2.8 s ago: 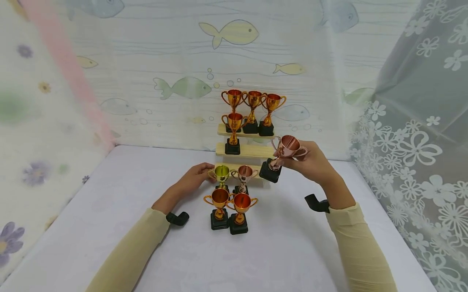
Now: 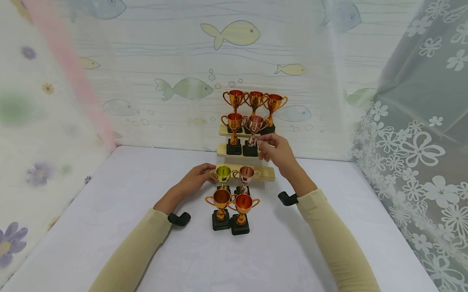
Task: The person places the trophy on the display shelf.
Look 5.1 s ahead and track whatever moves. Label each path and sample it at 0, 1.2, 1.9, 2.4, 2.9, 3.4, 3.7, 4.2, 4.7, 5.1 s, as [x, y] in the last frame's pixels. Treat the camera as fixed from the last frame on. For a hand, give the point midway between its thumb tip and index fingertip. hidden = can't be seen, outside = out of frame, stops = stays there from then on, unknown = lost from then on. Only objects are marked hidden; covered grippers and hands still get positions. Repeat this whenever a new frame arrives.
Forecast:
rose-copper trophy with black base: [245, 182] [245, 182] [245, 182] [249, 177] [255, 168] [268, 156] [273, 154] [275, 148] [275, 142] [272, 139]
right hand: [256, 141] [242, 176] [240, 185] [245, 178] [252, 170] [264, 158] [268, 155] [271, 149] [271, 142] [269, 141]

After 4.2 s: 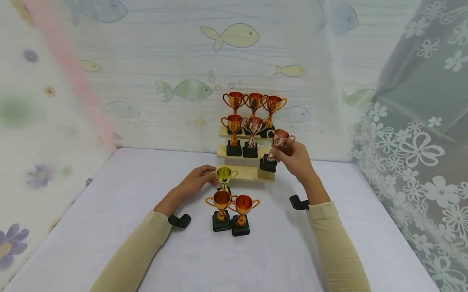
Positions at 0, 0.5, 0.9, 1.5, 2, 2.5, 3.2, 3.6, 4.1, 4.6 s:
rose-copper trophy with black base: [275, 149] [275, 143] [272, 140] [272, 137] stops
orange trophy with black base: [242, 215] [242, 215] [242, 215] [242, 215] [242, 215] [242, 215] [242, 215] [242, 215] [241, 215] [246, 204]
right hand: [271, 150] [271, 143] [269, 142] [269, 142] [273, 142] [272, 150] [250, 196] [244, 212] [241, 216] [245, 207]

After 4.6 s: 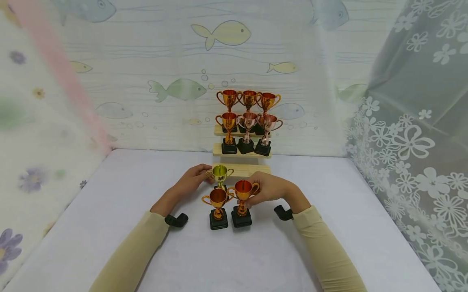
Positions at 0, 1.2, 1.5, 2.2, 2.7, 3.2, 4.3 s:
orange trophy with black base: [242, 202] [243, 165] [240, 162] [239, 156] [241, 150] [239, 151] [229, 154]
right hand: [241, 204] [241, 168] [237, 164] [236, 158] [237, 153] [235, 153] [234, 158]

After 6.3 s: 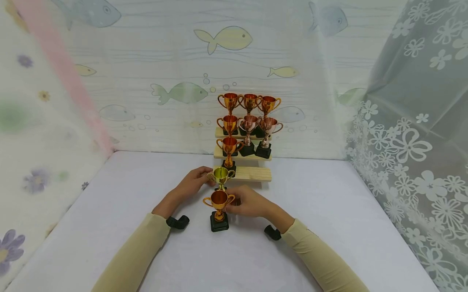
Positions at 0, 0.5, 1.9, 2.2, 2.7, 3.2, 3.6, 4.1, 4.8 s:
orange trophy with black base: [219, 211] [219, 212] [220, 207] [223, 204] [229, 196] [234, 192] [236, 189] [239, 188] [242, 187]
right hand: [220, 206] [221, 215] [217, 209] [219, 205] [224, 198] [228, 193] [232, 190] [235, 190] [238, 187]

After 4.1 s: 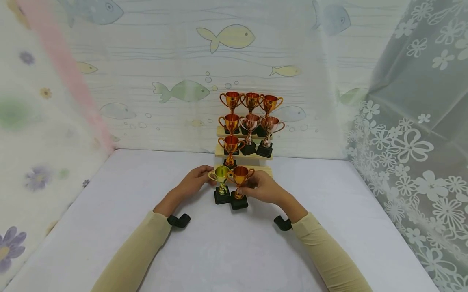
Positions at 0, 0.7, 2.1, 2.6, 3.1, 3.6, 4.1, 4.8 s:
orange trophy with black base: [240, 187] [243, 186] [254, 172] [256, 162] [258, 157] stops
right hand: [236, 189] [240, 187] [251, 176] [252, 164] [254, 159] [255, 158] [259, 165] [236, 188]

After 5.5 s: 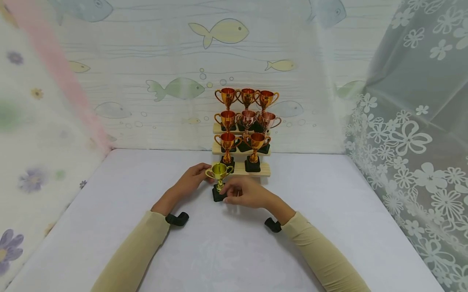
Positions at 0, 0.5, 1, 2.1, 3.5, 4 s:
yellow-gold trophy with black base: [220, 182] [220, 182] [219, 182] [220, 182] [272, 153] [279, 151]
right hand: [221, 198] [220, 199] [220, 199] [220, 184] [269, 155] [277, 152]

